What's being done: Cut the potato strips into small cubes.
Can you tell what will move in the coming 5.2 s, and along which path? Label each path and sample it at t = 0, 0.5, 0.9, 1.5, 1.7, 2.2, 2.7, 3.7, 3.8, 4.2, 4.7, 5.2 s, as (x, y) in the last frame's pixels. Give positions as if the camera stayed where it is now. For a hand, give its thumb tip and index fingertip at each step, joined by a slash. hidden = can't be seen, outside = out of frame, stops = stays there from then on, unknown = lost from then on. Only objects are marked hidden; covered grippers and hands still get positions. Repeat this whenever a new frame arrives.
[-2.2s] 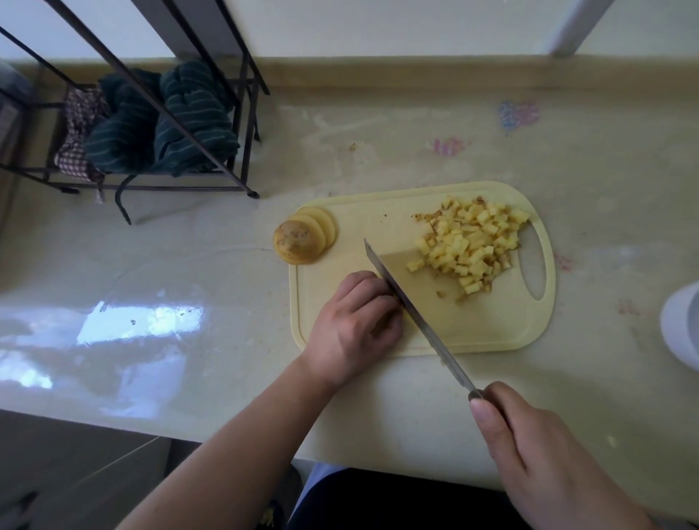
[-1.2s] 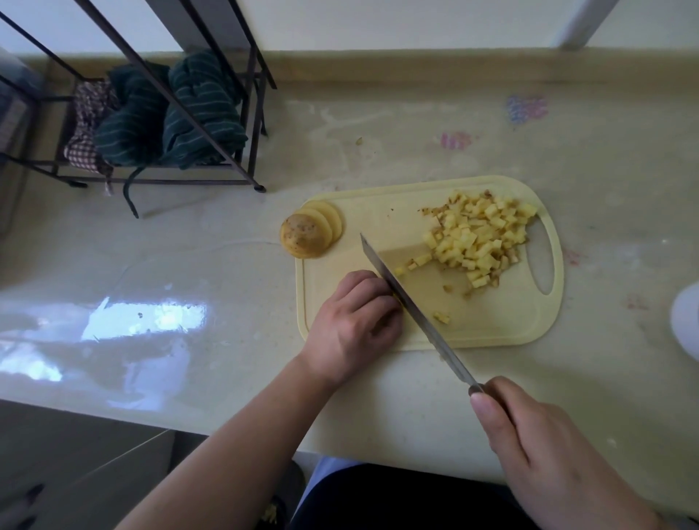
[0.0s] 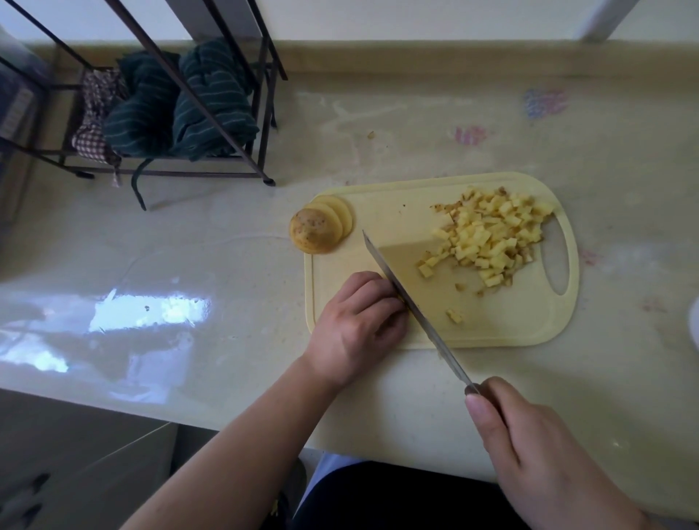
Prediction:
steel cleaver with wooden handle: (426, 326) (434, 293) (413, 320) (420, 298) (403, 309) (398, 314) (480, 271) (534, 309) (525, 310) (534, 320) (522, 316) (543, 304)
small bunch of potato strips: (398, 287) (396, 290) (393, 292) (387, 295) (383, 298) (391, 301) hidden hidden hidden hidden hidden hidden
left hand: (398, 300)/(394, 299) (394, 305)/(387, 305) (390, 303)/(386, 304) (386, 309)/(383, 310) (381, 309)/(378, 310) (385, 309)/(383, 307) (411, 287)/(410, 287) (471, 267)/(442, 280) (471, 258)/(443, 271) (551, 261)/(488, 262) (499, 204)/(453, 202) (351, 229)/(330, 185)
right hand: (478, 408)/(489, 424) (485, 369)/(484, 389) (466, 401)/(468, 416) (475, 372)/(465, 389) (457, 390)/(458, 409) (438, 384)/(458, 410) (542, 335)/(530, 357) (590, 365)/(566, 320) (567, 360)/(558, 318) (571, 362)/(565, 319) (581, 369)/(616, 365) (665, 391)/(636, 380)

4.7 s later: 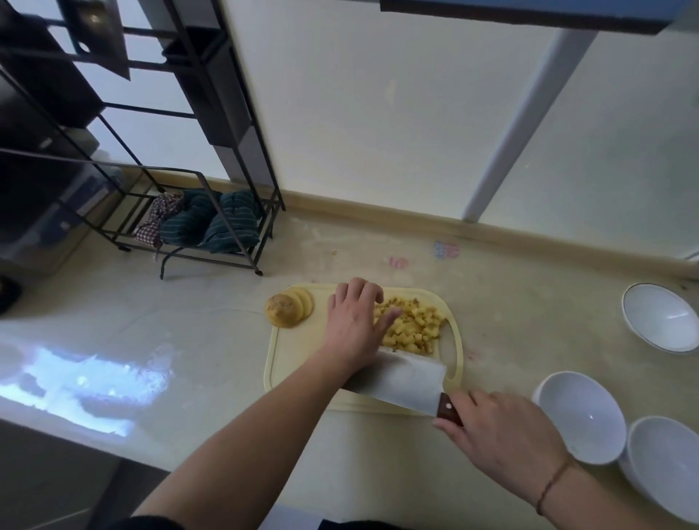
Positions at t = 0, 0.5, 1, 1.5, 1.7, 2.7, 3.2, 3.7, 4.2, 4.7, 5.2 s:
steel cleaver with wooden handle: (408, 382) (409, 367) (411, 367) (446, 330) (444, 335) (471, 340) (466, 334) (475, 327) (378, 361) (370, 357) (358, 372)
stacked potato slices: (300, 303) (300, 304) (326, 297) (330, 332) (332, 347) (332, 347) (332, 347) (332, 347) (331, 348) (333, 349) (338, 344)
left hand: (399, 306)/(377, 303) (309, 313)/(300, 281) (336, 316)/(333, 274) (361, 303)/(389, 325) (359, 301)/(419, 326) (384, 322)/(400, 314) (444, 356)/(415, 358) (374, 326)/(379, 318) (343, 367)/(329, 334) (346, 376)/(340, 347) (341, 370)/(344, 360)
right hand: (438, 419)/(466, 423) (457, 417)/(463, 424) (450, 419)/(459, 424) (478, 366)/(454, 385) (474, 375)/(447, 395) (518, 382)/(492, 408) (506, 371)/(483, 403) (507, 367)/(482, 401) (404, 401)/(404, 431) (391, 396)/(394, 425) (371, 414)/(376, 427)

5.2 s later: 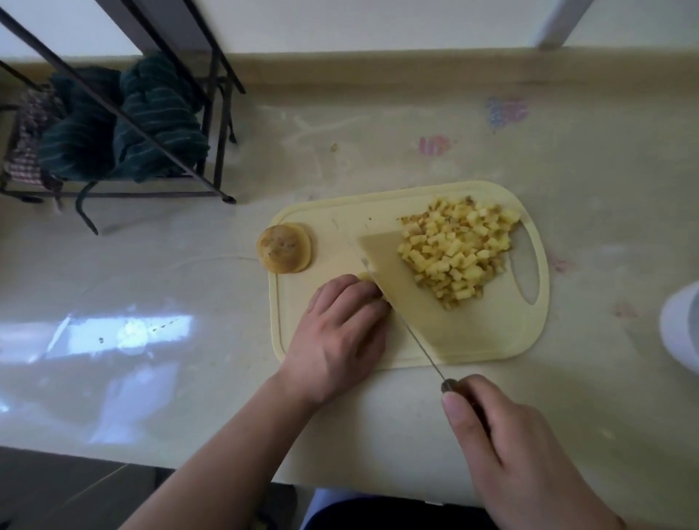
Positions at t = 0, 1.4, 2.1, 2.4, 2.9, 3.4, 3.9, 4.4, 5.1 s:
steel cleaver with wooden handle: (413, 334) (415, 327) (395, 303) (396, 315) (407, 328) (395, 317) (395, 331) (388, 313) (383, 305)
left hand: (378, 316)/(379, 302) (379, 315)/(375, 297) (378, 315)/(375, 298) (373, 316)/(369, 303) (373, 316)/(371, 303) (370, 318)/(368, 308) (370, 316)/(369, 307) (364, 314)/(362, 310) (366, 314)/(363, 312)
right hand: (454, 410)/(453, 408) (477, 418)/(470, 421) (437, 379)/(446, 406) (446, 403)/(446, 413) (461, 406)/(462, 420) (446, 403)/(452, 421) (454, 415)/(453, 428) (444, 399)/(447, 412) (426, 379)/(437, 407)

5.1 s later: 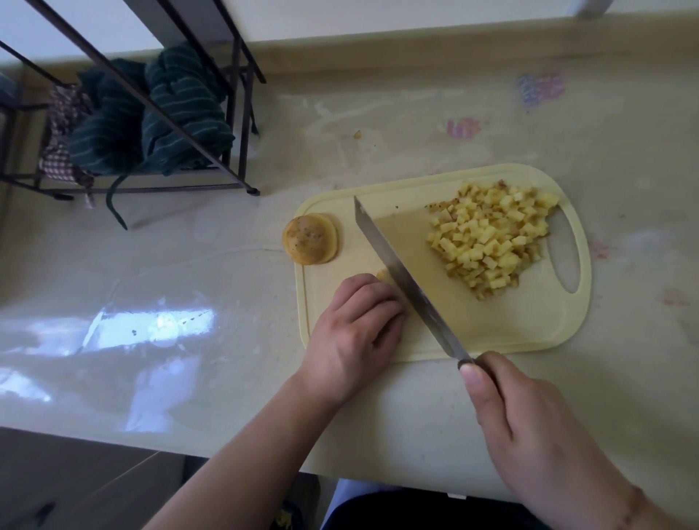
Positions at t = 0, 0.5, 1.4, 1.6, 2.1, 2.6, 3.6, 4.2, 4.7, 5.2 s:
steel cleaver with wooden handle: (416, 295) (416, 327) (406, 320) (405, 325) (411, 327) (422, 387) (584, 445) (470, 304) (461, 306) (471, 314)
stacked potato slices: (394, 293) (394, 293) (394, 293) (394, 293) (394, 293) (386, 330) (389, 298) (397, 281) (386, 292) (393, 288)
left hand: (394, 305)/(391, 303) (383, 304)/(383, 304) (379, 308)/(377, 308) (380, 309)/(381, 308) (377, 313)/(379, 312) (369, 357)/(360, 326) (396, 321)/(384, 289) (418, 307)/(392, 267) (410, 306)/(379, 277) (409, 307)/(395, 309)
right hand: (466, 372)/(476, 401) (486, 424)/(476, 422) (470, 412)/(475, 425) (468, 418)/(475, 433) (477, 407)/(488, 424) (470, 431)/(489, 408) outside/(675, 489) (534, 389)/(525, 416) (526, 395)/(507, 415) (537, 406)/(522, 425)

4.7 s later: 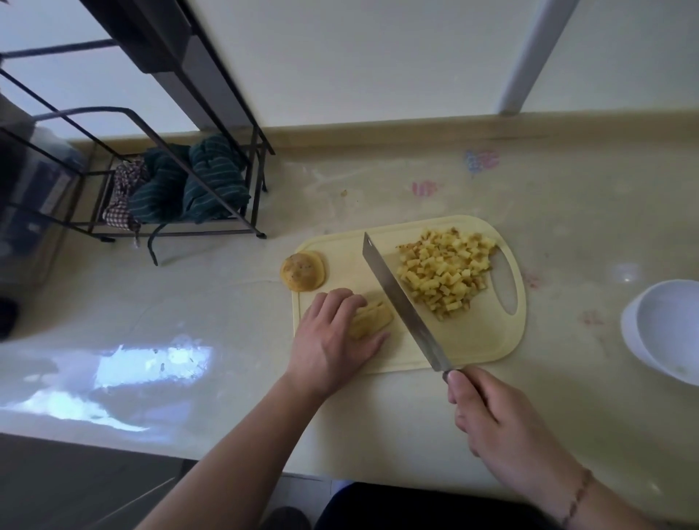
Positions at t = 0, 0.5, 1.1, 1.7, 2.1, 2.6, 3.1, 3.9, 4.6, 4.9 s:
steel cleaver with wooden handle: (412, 317) (420, 323) (408, 330) (413, 346) (395, 311) (396, 328) (392, 328) (407, 321) (409, 312) (412, 310)
stacked potato slices: (369, 318) (376, 315) (376, 319) (377, 319) hidden hidden hidden (379, 313) stops
left hand: (384, 325)/(359, 301) (383, 326)/(372, 328) (382, 330)/(374, 313) (381, 322)/(378, 317) (381, 323)/(378, 317) (374, 324)/(371, 323) (377, 324)/(372, 320) (377, 322)/(373, 318) (387, 325)/(371, 299) (405, 319)/(381, 294)
right hand: (454, 379)/(447, 400) (463, 387)/(461, 409) (451, 386)/(460, 417) (459, 408)/(458, 426) (435, 363)/(443, 391) (441, 386)/(450, 412) (428, 381)/(442, 410) (454, 382)/(457, 407) (451, 371)/(452, 394) (456, 363)/(460, 391)

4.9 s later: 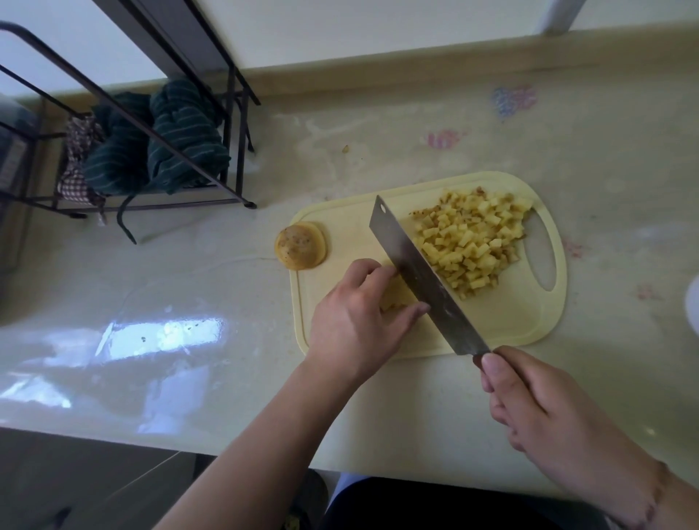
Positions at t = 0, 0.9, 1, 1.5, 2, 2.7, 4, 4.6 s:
steel cleaver with wooden handle: (433, 292) (434, 300) (425, 302) (423, 306) (414, 288) (419, 314) (406, 316) (393, 297)
left hand: (422, 301)/(392, 270) (398, 303)/(383, 287) (397, 305)/(384, 289) (392, 296)/(390, 294) (393, 294)/(390, 292) (388, 298)/(384, 295) (379, 301)/(379, 296) (381, 303)/(380, 298)
right hand: (491, 361)/(491, 386) (491, 372)/(491, 390) (482, 373)/(484, 392) (485, 387)/(488, 395) (467, 348)/(477, 386) (484, 392)/(487, 408) (454, 390)/(471, 412) (440, 366)/(454, 391)

